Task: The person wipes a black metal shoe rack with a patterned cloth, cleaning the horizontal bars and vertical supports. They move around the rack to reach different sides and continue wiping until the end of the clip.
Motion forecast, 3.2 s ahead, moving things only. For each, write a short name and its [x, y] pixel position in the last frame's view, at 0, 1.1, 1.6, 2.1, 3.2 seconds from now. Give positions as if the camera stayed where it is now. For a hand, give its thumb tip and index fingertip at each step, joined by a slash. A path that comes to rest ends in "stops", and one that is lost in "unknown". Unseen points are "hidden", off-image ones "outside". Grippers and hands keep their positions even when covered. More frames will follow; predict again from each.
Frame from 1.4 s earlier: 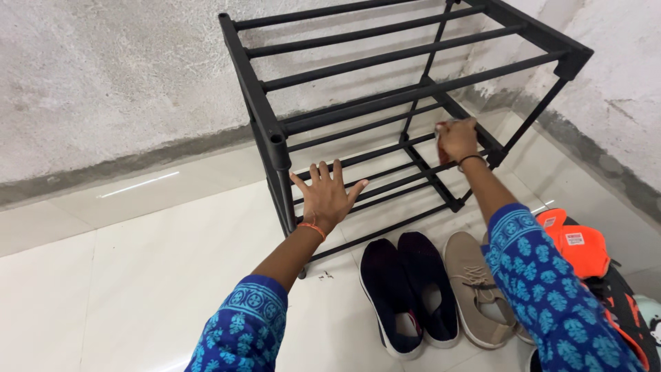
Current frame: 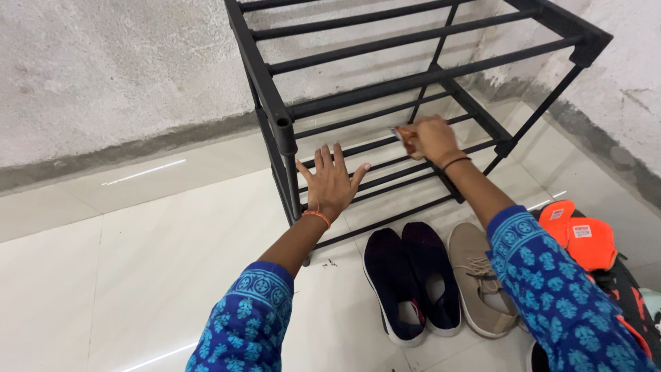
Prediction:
red patterned cloth: [407, 139] [337, 232] [351, 228] [361, 225] [432, 176]
left hand: [366, 166]/[335, 145] [308, 263]/[305, 253] [316, 249]/[303, 230] [315, 243]/[298, 227] [305, 239]/[310, 226]
right hand: [413, 142]/[405, 129] [343, 230]/[335, 220] [315, 247]/[309, 244] [372, 228]/[368, 225] [435, 190]/[437, 177]

